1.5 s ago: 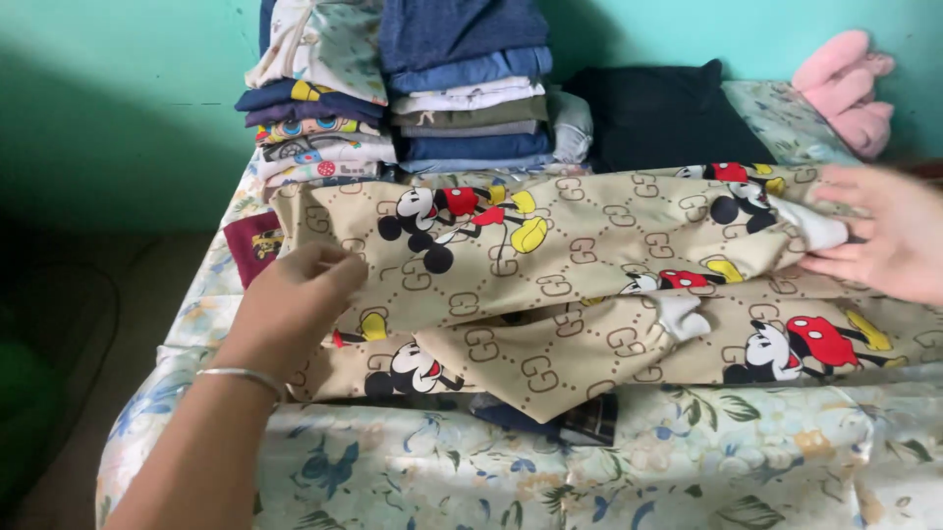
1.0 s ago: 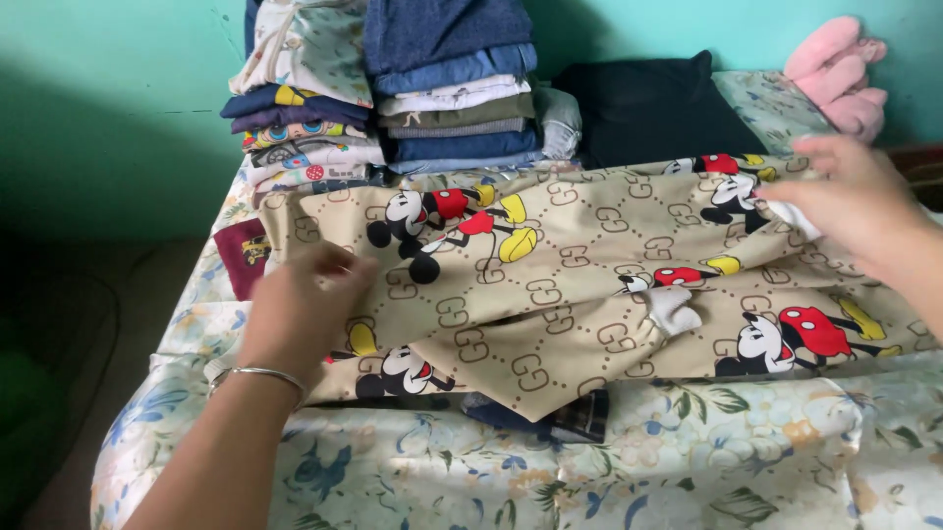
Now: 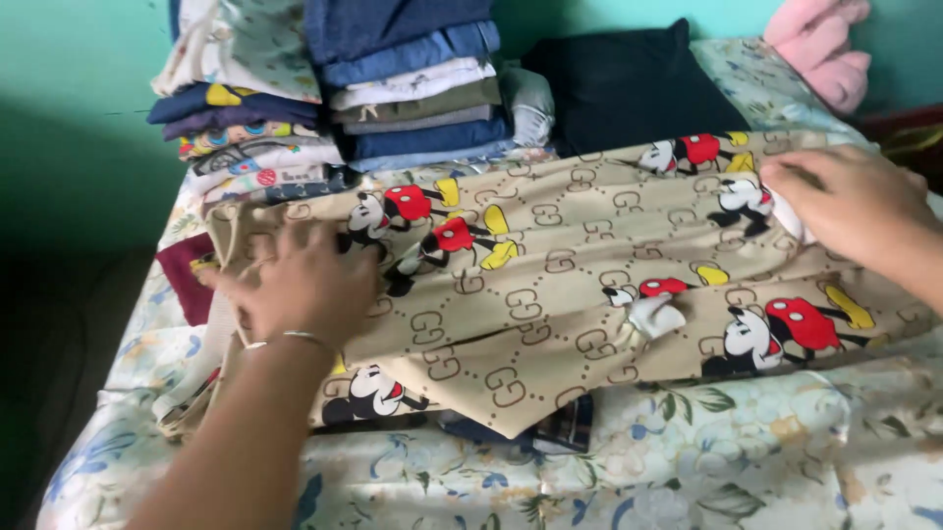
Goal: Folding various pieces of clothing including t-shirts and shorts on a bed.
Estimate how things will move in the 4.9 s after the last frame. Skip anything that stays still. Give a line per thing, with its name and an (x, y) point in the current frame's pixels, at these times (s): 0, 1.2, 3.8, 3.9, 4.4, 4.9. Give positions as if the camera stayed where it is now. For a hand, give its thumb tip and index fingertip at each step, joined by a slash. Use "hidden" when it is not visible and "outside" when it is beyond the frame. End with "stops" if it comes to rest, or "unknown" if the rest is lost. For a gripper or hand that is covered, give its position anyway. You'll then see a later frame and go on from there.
beige Mickey Mouse sweatshirt: (538, 275) (562, 280) (550, 275) (553, 281) (545, 292) (555, 296)
left hand: (381, 249)/(334, 221) (448, 282)/(434, 275) (268, 355)/(242, 351) (250, 409)/(235, 354) (457, 310)/(424, 244) (538, 230)/(486, 174)
right hand: (761, 185)/(769, 161) (813, 184)/(791, 190) (891, 234)/(916, 198) (871, 224)/(906, 176) (639, 262)/(637, 217) (877, 251)/(873, 278)

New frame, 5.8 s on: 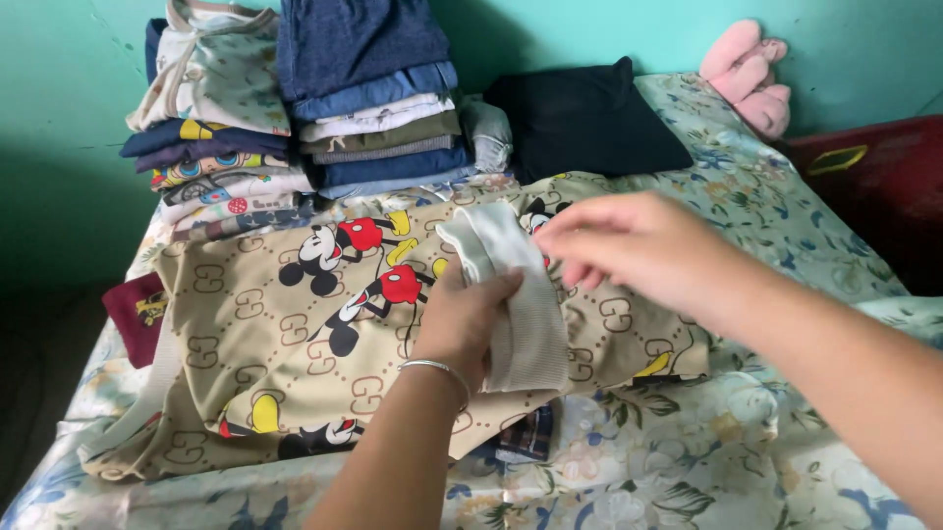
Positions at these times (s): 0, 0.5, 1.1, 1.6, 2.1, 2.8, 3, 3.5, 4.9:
beige Mickey Mouse sweatshirt: (413, 317) (390, 319) (391, 335) (396, 323) (434, 320) (525, 312) (512, 312) (510, 326) (536, 328)
left hand: (513, 273)/(505, 259) (390, 282)/(352, 233) (458, 291)/(442, 238) (435, 310)/(417, 247) (482, 295)/(426, 247) (385, 258)/(438, 254) (425, 294)/(412, 282) (462, 282)/(425, 221) (544, 221)/(525, 207)
right hand: (548, 256)/(533, 261) (538, 264)/(542, 254) (518, 259)/(512, 217) (525, 224)/(524, 189) (592, 230)/(560, 247) (467, 243)/(467, 222) (512, 217)/(501, 218) (491, 269)/(484, 229) (624, 323)/(647, 307)

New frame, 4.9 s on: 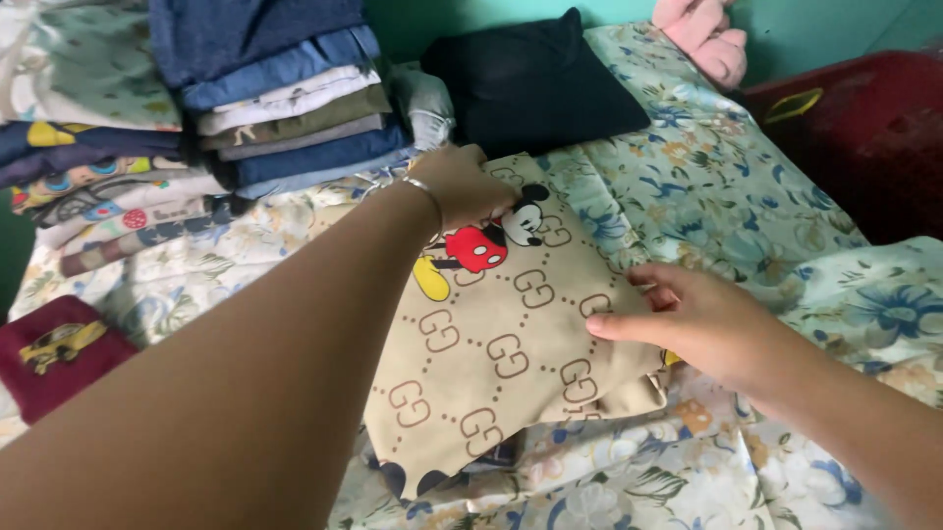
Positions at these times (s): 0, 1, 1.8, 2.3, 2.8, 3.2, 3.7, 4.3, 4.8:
beige Mickey Mouse sweatshirt: (501, 324) (245, 410) (350, 404) (272, 470) (355, 323) (404, 312) (376, 393) (319, 398) (393, 377)
left hand: (503, 206)/(483, 190) (351, 356)/(352, 302) (379, 307)/(291, 274) (329, 287)/(316, 287) (274, 224)/(273, 216) (289, 209)/(221, 184) (371, 240)/(324, 182) (350, 340)/(300, 281) (365, 318)/(338, 335)
right hand: (593, 317)/(618, 294) (580, 317)/(551, 313) (517, 236)/(542, 170) (534, 181)/(531, 173) (495, 103)/(485, 101) (509, 143)/(509, 150) (444, 210)/(439, 158) (531, 266)/(506, 209) (510, 279)/(554, 249)

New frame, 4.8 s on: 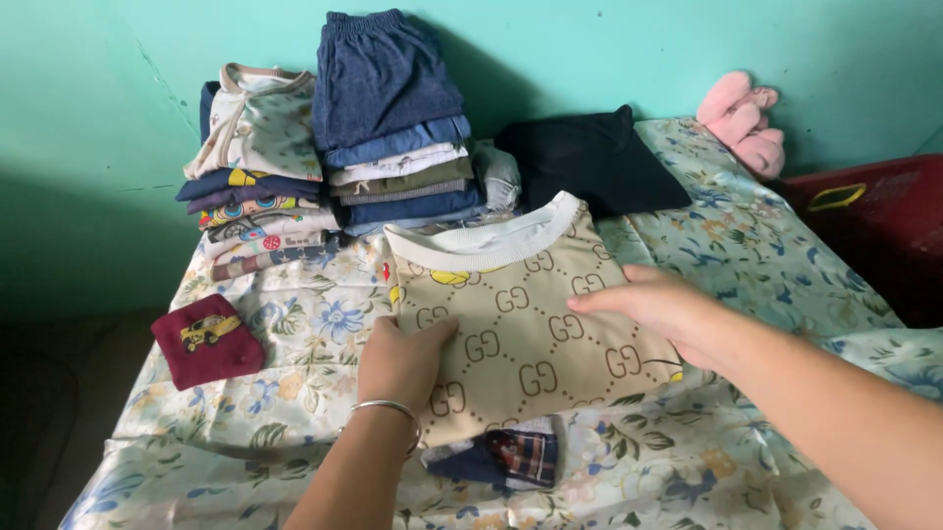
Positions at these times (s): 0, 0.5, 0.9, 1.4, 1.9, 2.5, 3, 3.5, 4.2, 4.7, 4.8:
beige Mickey Mouse sweatshirt: (523, 324) (596, 375) (596, 375) (596, 375) (596, 375) (596, 375) (596, 375) (596, 375) (639, 328) (680, 355) (687, 358)
folded black shirt: (589, 162) (589, 162) (630, 109) (629, 56) (554, 253) (537, 301) (522, 314) (520, 317) (527, 307) (534, 326) (539, 329)
rolled light gray socks: (498, 177) (498, 177) (498, 177) (498, 177) (498, 177) (498, 177) (498, 177) (498, 177) (588, 142) (671, 166) (671, 166)
left hand: (451, 319)/(422, 334) (522, 209)/(511, 163) (577, 149)/(530, 144) (558, 51)/(549, 60) (446, 333)/(426, 323) (457, 310)/(405, 257) (478, 326)/(441, 268) (423, 309)/(365, 291) (434, 320)/(398, 351) (446, 321)/(386, 354) (456, 321)/(404, 348)
right hand: (578, 298)/(616, 279) (696, 172)/(695, 171) (668, 153)/(697, 154) (705, 35)/(658, 55) (661, 284)/(632, 292) (624, 275)/(646, 240) (552, 300)/(543, 249) (529, 167)/(541, 153) (617, 148)/(624, 141) (651, 239)/(657, 261) (623, 273)/(642, 288)

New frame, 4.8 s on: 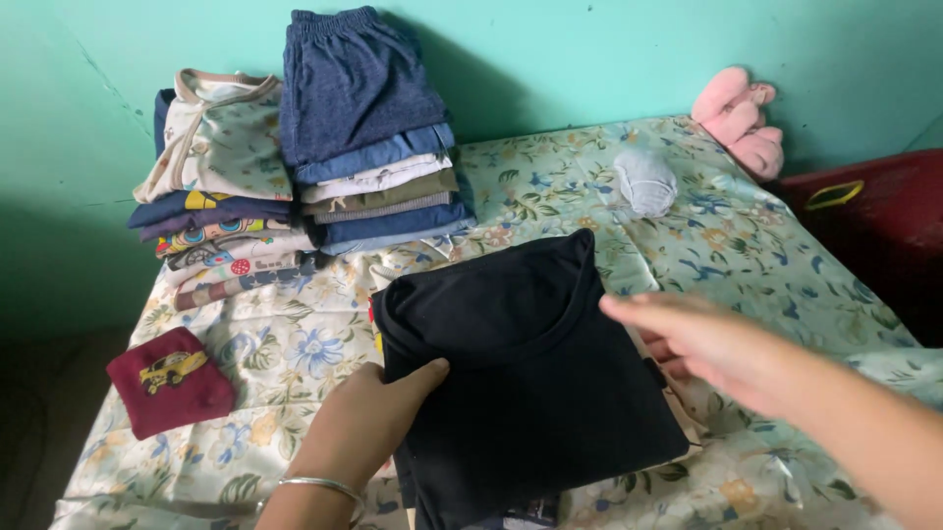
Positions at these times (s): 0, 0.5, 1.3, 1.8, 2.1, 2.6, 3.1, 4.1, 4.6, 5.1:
beige Mickey Mouse sweatshirt: (681, 415) (655, 303) (629, 192) stops
folded black shirt: (523, 375) (573, 241) (543, 119) (606, 143) stops
small mauve pants: hidden hidden hidden hidden hidden (845, 207) (845, 207) (845, 207) (915, 223) hidden
bundle of mixed gray, blue and red clothes: hidden hidden hidden hidden (893, 434) (893, 434) (893, 434) (803, 457) (891, 359) outside
left hand: (436, 366)/(384, 392) (497, 247)/(490, 221) (509, 151)/(497, 85) (566, 221)/(537, 153) (714, 213)/(709, 154) (810, 203)/(800, 173) (813, 197)/(807, 181) (826, 194)/(819, 190) (866, 180)/(868, 172) (940, 121)/(935, 97)
right hand: (610, 307)/(630, 311) (638, 223)/(610, 240) (586, 106)/(604, 65) (615, 191)/(621, 149) (752, 185)/(759, 165) (784, 303)/(790, 304) (751, 316)/(792, 307) (797, 420)/(800, 409) (870, 336)/(886, 339) outside

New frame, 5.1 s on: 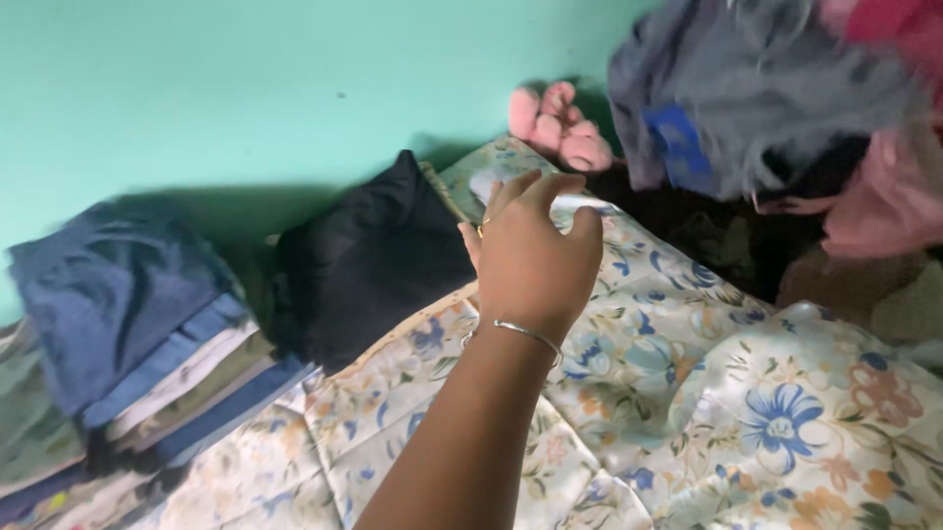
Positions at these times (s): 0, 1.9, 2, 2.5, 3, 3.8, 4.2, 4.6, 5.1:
small mauve pants: hidden (155, 458) (215, 405) (354, 510) outside (224, 364) (377, 513) (254, 483) (392, 515)
bundle of mixed gray, blue and red clothes: (781, 110) (499, 325) stops
right hand: (881, 209)/(869, 214) outside outside (470, 358)/(458, 304) (503, 323)/(500, 307) (496, 129)/(481, 140) (531, 347)/(548, 337) (488, 221)/(480, 221) (503, 307)/(489, 294)

